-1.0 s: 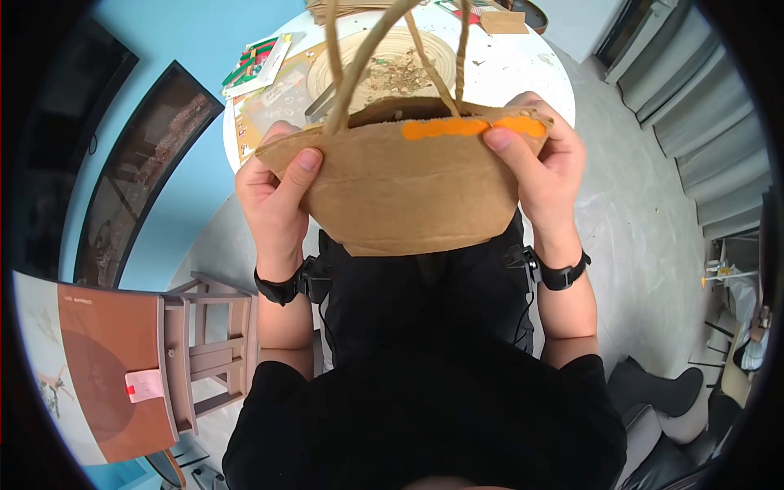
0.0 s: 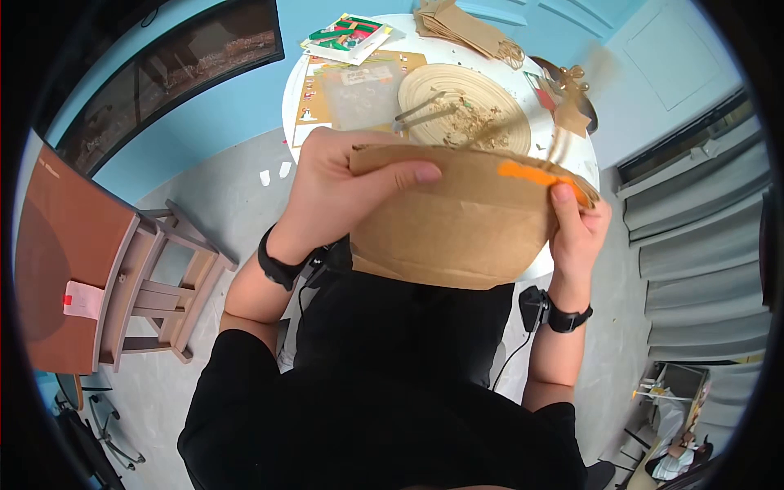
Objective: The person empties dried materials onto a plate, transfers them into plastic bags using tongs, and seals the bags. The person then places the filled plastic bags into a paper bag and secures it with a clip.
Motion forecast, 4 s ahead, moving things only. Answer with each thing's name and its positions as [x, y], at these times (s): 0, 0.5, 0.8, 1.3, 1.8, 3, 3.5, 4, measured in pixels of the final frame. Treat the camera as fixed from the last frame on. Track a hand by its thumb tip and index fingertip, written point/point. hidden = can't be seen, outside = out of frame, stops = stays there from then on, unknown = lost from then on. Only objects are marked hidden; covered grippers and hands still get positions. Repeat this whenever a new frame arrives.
brown paper bag with orange stripe: [456, 218] [353, 157] [320, 148] [321, 141] [384, 182] [388, 189] [379, 184] hidden
teal binder clip: hidden hidden hidden hidden [445, 99] [404, 125] [407, 128] [409, 131]
left hand: [422, 175]/[423, 163] [295, 137]/[291, 129] [257, 141]/[249, 137] [267, 131]/[262, 125] [342, 149]/[340, 138] [354, 148]/[351, 137] [354, 143]/[350, 136] unknown
right hand: [553, 185]/[541, 176] [397, 14]/[394, 21] [348, 38]/[354, 34] [353, 6]/[352, 2] [470, 101]/[456, 69] [401, 116]/[388, 110] [404, 120]/[402, 115] [410, 108]/[410, 115]

